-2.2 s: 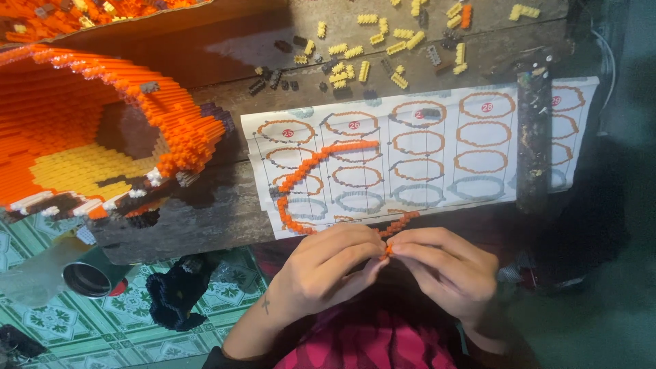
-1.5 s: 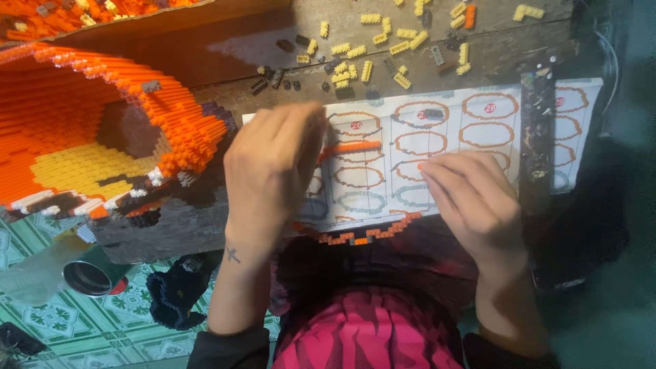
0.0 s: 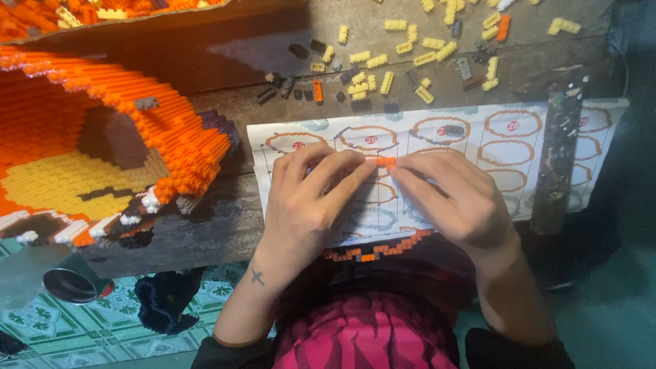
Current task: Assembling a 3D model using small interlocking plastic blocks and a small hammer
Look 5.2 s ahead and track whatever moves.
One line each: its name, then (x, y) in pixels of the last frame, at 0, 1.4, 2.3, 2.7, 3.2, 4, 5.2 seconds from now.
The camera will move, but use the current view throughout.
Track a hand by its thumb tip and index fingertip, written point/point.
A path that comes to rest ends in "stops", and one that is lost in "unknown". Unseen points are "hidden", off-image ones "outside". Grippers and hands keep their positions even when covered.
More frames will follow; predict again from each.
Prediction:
orange block ring: (377, 161) (379, 160) (377, 165) (361, 269) (377, 165) (384, 161) (387, 165)
small orange block: (318, 91) (318, 91) (318, 91) (378, 121) (453, 159) (449, 156) (406, 170)
right hand: (400, 175)/(397, 170) (402, 174)/(400, 168) (399, 177)/(399, 172) (325, 87)/(333, 89) (467, 149)/(459, 144) (454, 172)/(447, 161) (411, 188)/(413, 174)

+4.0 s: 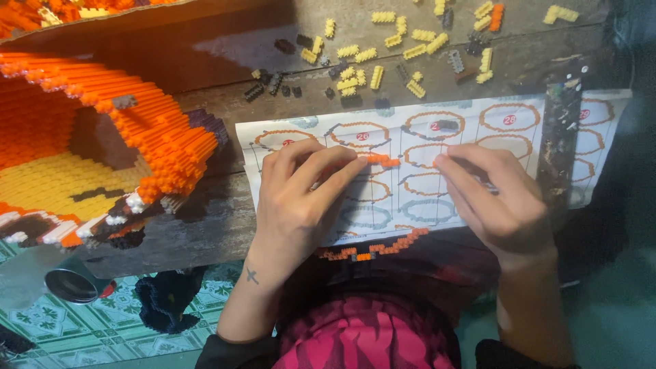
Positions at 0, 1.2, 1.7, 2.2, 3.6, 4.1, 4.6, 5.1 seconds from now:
orange block ring: (373, 158) (376, 160) (376, 162) (373, 163) (373, 159) (386, 161) (391, 164) (393, 163)
small orange block: (443, 152) (398, 166) stops
left hand: (352, 171)/(362, 160) (354, 178)/(365, 160) (351, 175)/(363, 168) (351, 178)/(361, 164) (334, 172)/(359, 160) (346, 155)/(346, 159) (374, 175)/(372, 155) (374, 176)/(384, 154)
right hand: (449, 168)/(441, 157) (403, 185)/(405, 171) (404, 175)/(404, 177) outside (457, 155)/(449, 154) (457, 165)/(457, 167) (420, 194)/(419, 184) (403, 192)/(406, 183)

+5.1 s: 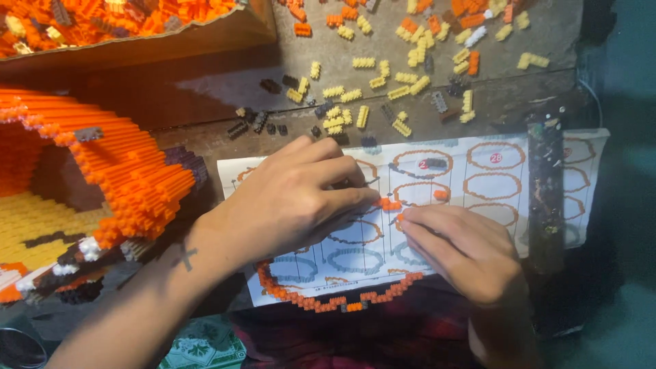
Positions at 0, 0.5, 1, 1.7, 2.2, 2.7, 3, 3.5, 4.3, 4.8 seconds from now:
small orange block: (441, 194) (441, 194) (441, 194) (433, 194) (420, 211) (404, 219) (403, 219) stops
right hand: (398, 234)/(401, 223) (394, 226)/(398, 219) (398, 222)/(401, 217) (432, 209)/(426, 204) (415, 222)/(420, 214) (407, 235)/(404, 227) (405, 235)/(403, 227) (400, 238)/(404, 227) (474, 57)/(473, 42) (472, 67)/(465, 51)

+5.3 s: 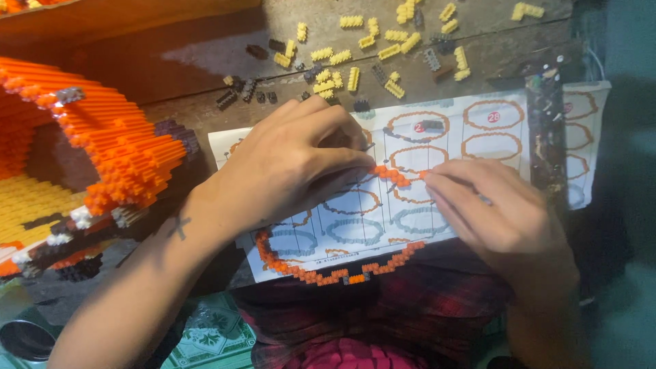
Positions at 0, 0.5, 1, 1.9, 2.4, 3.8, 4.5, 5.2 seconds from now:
small orange block: (423, 175) (412, 191) (411, 189) (413, 186) (414, 191) (406, 193) (406, 190) (412, 186)
right hand: (432, 187)/(431, 179) (420, 210)/(414, 199) (416, 201)/(418, 189) (418, 214)/(414, 203) (444, 178)/(438, 168) outside (401, 1)/outside (476, 176)/(471, 165)

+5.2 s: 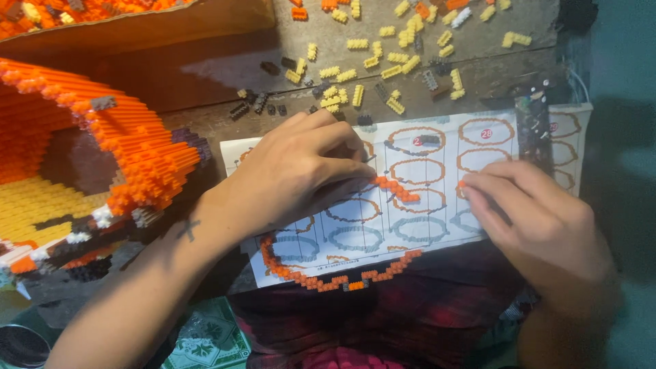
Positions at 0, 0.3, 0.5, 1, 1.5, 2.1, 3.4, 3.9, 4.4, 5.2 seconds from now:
small orange block: (462, 186) (461, 171) (461, 171) (461, 171) (461, 171) (461, 171) (455, 179) (443, 197) (425, 209) (424, 207)
right hand: (471, 190)/(467, 180) (463, 220)/(453, 205) (437, 214)/(440, 203) (424, 217)/(422, 212) (421, 218)/(422, 208) (422, 213)/(421, 209) (460, 190)/(451, 183) (446, 207)/(444, 198) (429, 217)/(425, 213) (429, 217)/(429, 211)

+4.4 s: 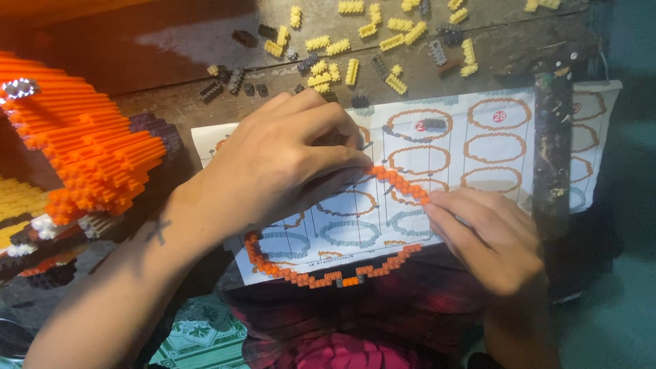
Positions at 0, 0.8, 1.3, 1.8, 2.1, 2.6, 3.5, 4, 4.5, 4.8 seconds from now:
orange block ring: (377, 171) (378, 170) (377, 170) (378, 171) (378, 170) (380, 172) (362, 144) (349, 143) (346, 148) (340, 151)
left hand: (367, 177)/(359, 161) (367, 175)/(353, 164) (366, 177)/(360, 161) (366, 176)/(357, 163) (367, 179)/(364, 161) (367, 185)/(364, 163) (338, 138)/(353, 127) outside/(295, 307) (285, 363)/(284, 313) (236, 274)/(239, 265)
right hand: (430, 210)/(425, 206) (430, 210)/(430, 204) (431, 206)/(430, 201) (431, 212)/(428, 203) (430, 213)/(428, 204) (408, 278)/(417, 247) (391, 257)/(397, 239) (398, 248)/(403, 237) (409, 257)/(409, 234) (415, 232)/(425, 191)

